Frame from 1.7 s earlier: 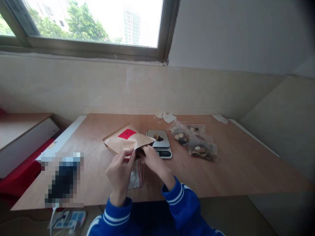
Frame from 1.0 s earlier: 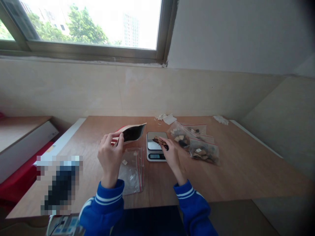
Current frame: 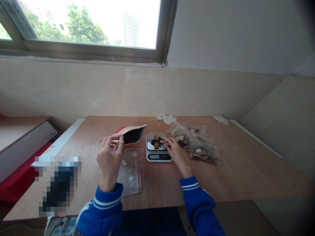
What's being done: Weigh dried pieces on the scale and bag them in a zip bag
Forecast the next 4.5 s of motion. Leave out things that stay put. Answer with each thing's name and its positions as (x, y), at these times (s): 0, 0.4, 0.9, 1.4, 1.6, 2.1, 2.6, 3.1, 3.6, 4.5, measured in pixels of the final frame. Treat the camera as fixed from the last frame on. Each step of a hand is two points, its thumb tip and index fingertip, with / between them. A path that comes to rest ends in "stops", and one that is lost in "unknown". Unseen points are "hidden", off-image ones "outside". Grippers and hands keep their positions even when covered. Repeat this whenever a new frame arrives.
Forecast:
right hand: (165, 144)/(162, 138) (166, 138)/(170, 138) (163, 132)/(164, 134) (168, 130)/(166, 132) (163, 132)/(161, 129) (154, 134)/(150, 126) (157, 147)/(155, 145) (158, 148)/(154, 144) (163, 143)/(162, 144) (169, 139)/(166, 134)

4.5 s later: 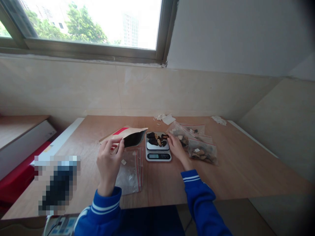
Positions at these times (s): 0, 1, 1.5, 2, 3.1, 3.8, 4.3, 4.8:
brown paper pouch with red label: (125, 136) (123, 141) (123, 142) (124, 141) (123, 139) (124, 140) (126, 143) (126, 142)
left hand: (123, 141)/(121, 142) (125, 157)/(125, 155) (125, 159)/(124, 157) (127, 156)/(126, 153) (126, 150)/(125, 149) (127, 154)/(125, 152) (128, 161)/(127, 158) (128, 160)/(127, 157)

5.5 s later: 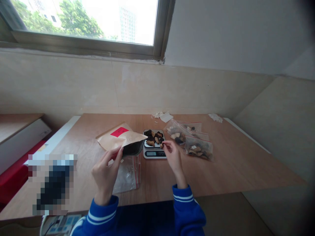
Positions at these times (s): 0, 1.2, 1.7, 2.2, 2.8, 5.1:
left hand: (122, 151)/(120, 149) (121, 157)/(120, 155) (122, 160)/(121, 158) (122, 160)/(121, 157) (123, 162)/(123, 158) (124, 162)/(123, 159)
right hand: (163, 145)/(162, 144) (124, 153)/(119, 153) unknown

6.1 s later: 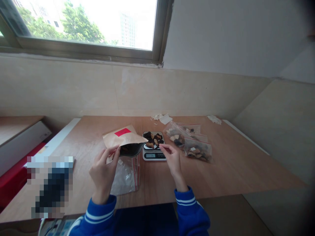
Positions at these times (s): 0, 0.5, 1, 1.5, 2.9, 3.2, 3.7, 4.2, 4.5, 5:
brown paper pouch with red label: (124, 140) (124, 140) (124, 139) (116, 128) (113, 125) stops
clear zip bag with red seal: (125, 174) (125, 174) (125, 174) (125, 174) (125, 174) (128, 169) (131, 177) (132, 172) (137, 154) (136, 142)
left hand: (119, 149)/(117, 148) (118, 149)/(116, 148) (116, 143)/(115, 143) (92, 121)/(94, 119) (135, 163)/(132, 167) (133, 163)/(131, 166) (135, 160)/(133, 166) (130, 150)/(128, 157) (136, 137)/(135, 144) (131, 140)/(133, 146)
right hand: (160, 146)/(160, 145) (159, 146)/(158, 148) (167, 148)/(164, 147) (170, 150)/(167, 148) (164, 153)/(160, 149) (165, 153)/(161, 152) (136, 168)/(134, 168) (155, 149)/(154, 151) (159, 142)/(160, 139) (155, 145)/(156, 142)

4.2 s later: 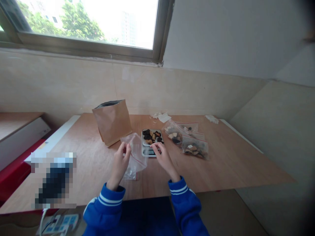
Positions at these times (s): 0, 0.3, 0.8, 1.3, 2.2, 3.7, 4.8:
clear zip bag with red seal: (134, 153) (137, 146) (136, 140) stops
small bunch of dried peel pieces: hidden (159, 140) (157, 142) (157, 144) (146, 135) (144, 150) hidden
left hand: (129, 145)/(128, 153) (135, 134)/(134, 141) (130, 137)/(132, 143) (130, 137)/(132, 144) (134, 138)/(134, 145) (134, 141)/(134, 148) (133, 140)/(133, 148)
right hand: (154, 145)/(152, 147) (157, 139)/(159, 136) (154, 142)/(155, 139) (157, 141)/(155, 140) (145, 131)/(144, 131) (156, 149)/(150, 148) (156, 133)/(152, 131)

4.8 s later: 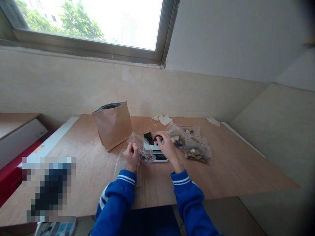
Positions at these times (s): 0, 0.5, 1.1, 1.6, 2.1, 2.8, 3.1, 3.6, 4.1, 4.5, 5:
small bunch of dried peel pieces: (158, 138) (158, 139) (149, 142) (147, 142) hidden hidden hidden hidden hidden hidden hidden
dark dried peel pieces: (149, 138) (149, 138) hidden hidden (150, 138) (159, 132) (147, 133) (145, 137) (140, 141) (138, 147) (138, 148)
left hand: (134, 144)/(134, 153) (134, 144)/(134, 152) (134, 144)/(134, 152) (134, 144)/(134, 152) (133, 144)/(134, 152) (134, 145)/(135, 152) (134, 145)/(134, 152) (134, 144)/(134, 152) (134, 144)/(135, 151) (130, 143)/(132, 151) (125, 143)/(128, 150)
right hand: (159, 138)/(155, 135) (160, 141)/(157, 137) (144, 141)/(140, 139) (145, 138)/(140, 139) (150, 140)/(151, 135) (156, 132)/(156, 130) (144, 134)/(143, 130) (145, 140)/(142, 139) (139, 137)/(136, 136) (149, 138)/(146, 133) (153, 137)/(151, 133)

